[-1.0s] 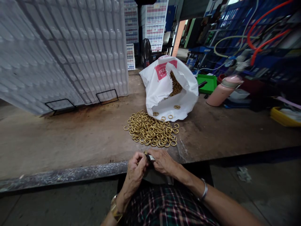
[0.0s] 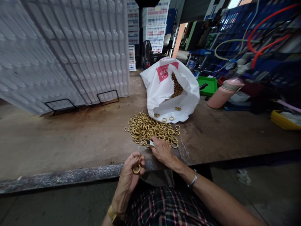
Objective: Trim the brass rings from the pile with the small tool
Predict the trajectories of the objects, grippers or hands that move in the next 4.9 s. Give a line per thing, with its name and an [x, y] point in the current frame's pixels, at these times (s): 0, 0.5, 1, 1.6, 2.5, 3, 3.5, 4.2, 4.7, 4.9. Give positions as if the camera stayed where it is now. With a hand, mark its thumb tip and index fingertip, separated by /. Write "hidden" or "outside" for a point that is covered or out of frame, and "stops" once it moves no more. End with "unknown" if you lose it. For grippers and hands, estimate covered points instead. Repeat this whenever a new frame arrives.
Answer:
small metal trimming tool: [150, 143] [153, 148] [155, 151] [154, 149] [156, 149] [151, 155] [152, 146] [148, 146] [149, 152] [151, 152]
left hand: [140, 157]/[139, 155] [144, 150]/[143, 149] [146, 150]/[145, 153] [148, 151]/[148, 157] [147, 151]/[147, 157] [147, 152]/[146, 159] [139, 150]/[139, 156] [139, 152]/[138, 154] [143, 149]/[143, 149] [145, 150]/[145, 155]
right hand: [153, 145]/[151, 142] [152, 149]/[149, 147] [149, 150]/[149, 152] [149, 148]/[150, 153] [153, 149]/[151, 151] [153, 157]/[148, 156] [155, 148]/[151, 146] [151, 147]/[148, 145] [148, 153]/[145, 152] [149, 153]/[145, 152]

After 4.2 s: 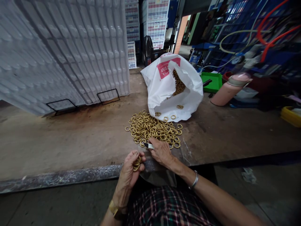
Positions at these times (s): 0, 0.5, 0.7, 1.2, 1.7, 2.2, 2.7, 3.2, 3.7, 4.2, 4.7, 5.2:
small metal trimming tool: [149, 146] [150, 153] [152, 152] [154, 146] [152, 147] [151, 147] [152, 147] stops
left hand: [139, 153]/[139, 154] [143, 150]/[144, 150] [145, 151]/[145, 155] [146, 150]/[145, 155] [146, 151]/[146, 152] [143, 152]/[144, 156] [144, 152]/[143, 156] [145, 152]/[144, 156] [146, 152]/[147, 158] [146, 153]/[147, 159] stops
right hand: [152, 147]/[149, 145] [149, 153]/[145, 152] [150, 153]/[145, 152] [147, 147]/[151, 156] [146, 150]/[151, 157] [145, 150]/[149, 155] [146, 149]/[147, 155] [146, 148]/[147, 155] [146, 150]/[147, 155] [146, 150]/[147, 155] [147, 150]/[146, 155] [150, 150]/[148, 153]

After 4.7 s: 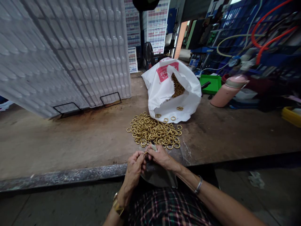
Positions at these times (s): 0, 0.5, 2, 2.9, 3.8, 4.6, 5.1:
brass ring: hidden hidden hidden [153, 148] [148, 154] stops
left hand: [145, 153]/[146, 158] [145, 153]/[146, 159] [141, 153]/[143, 159] [143, 151]/[143, 155] [148, 154]/[150, 153] [149, 155]/[152, 157] [148, 152]/[148, 158]
right hand: [147, 150]/[147, 155] [150, 150]/[148, 153] [160, 152]/[155, 150] [157, 147]/[155, 146] [149, 151]/[150, 154] [149, 150]/[153, 155] [148, 148]/[151, 154]

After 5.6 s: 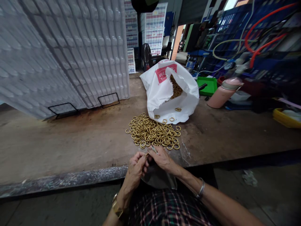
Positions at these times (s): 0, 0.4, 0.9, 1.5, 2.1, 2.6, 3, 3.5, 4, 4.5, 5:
small metal trimming tool: [153, 149] [152, 151] [153, 151] [154, 149] [155, 148] [154, 148] [152, 149] [152, 149] [152, 149] [144, 147] [143, 144]
small bunch of brass rings: hidden hidden hidden hidden [139, 168] [139, 167] [140, 168] [140, 170] [141, 171] [134, 165] [133, 164]
left hand: [147, 154]/[147, 159] [148, 155]/[148, 160] [148, 155]/[148, 160] [147, 154]/[148, 161] [143, 154]/[144, 156] [142, 153]/[143, 156] [146, 155]/[147, 161] [146, 156]/[147, 162] [145, 156]/[145, 162] [136, 154]/[137, 153] [133, 152]/[134, 155]
right hand: [148, 150]/[150, 156] [146, 151]/[151, 157] [147, 151]/[151, 157] [148, 150]/[150, 158] [147, 149]/[150, 157] [147, 148]/[150, 156] [146, 151]/[150, 156] [147, 151]/[150, 156] [148, 149]/[151, 156] [149, 150]/[143, 144] [148, 147]/[144, 143]

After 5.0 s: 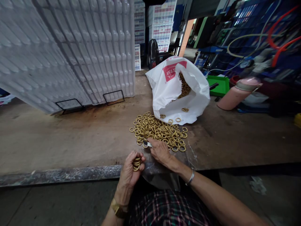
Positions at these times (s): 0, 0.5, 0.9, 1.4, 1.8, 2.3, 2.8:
small metal trimming tool: [148, 144] [155, 147] [163, 140] [162, 138] [160, 139] [155, 143] [155, 144]
brass ring: [145, 145] [145, 145] [152, 145] [154, 145] [154, 145] [150, 143] [150, 143]
left hand: [138, 151]/[138, 155] [144, 146]/[142, 142] [153, 143]/[153, 145] [157, 144]/[156, 148] [155, 143]/[154, 148] [151, 141]/[151, 146] [151, 142]/[151, 147]
right hand: [153, 147]/[148, 143] [154, 148]/[149, 148] [157, 140]/[158, 147] [156, 140]/[159, 145] [154, 138]/[156, 144] [159, 147]/[154, 147] [158, 147]/[153, 148]

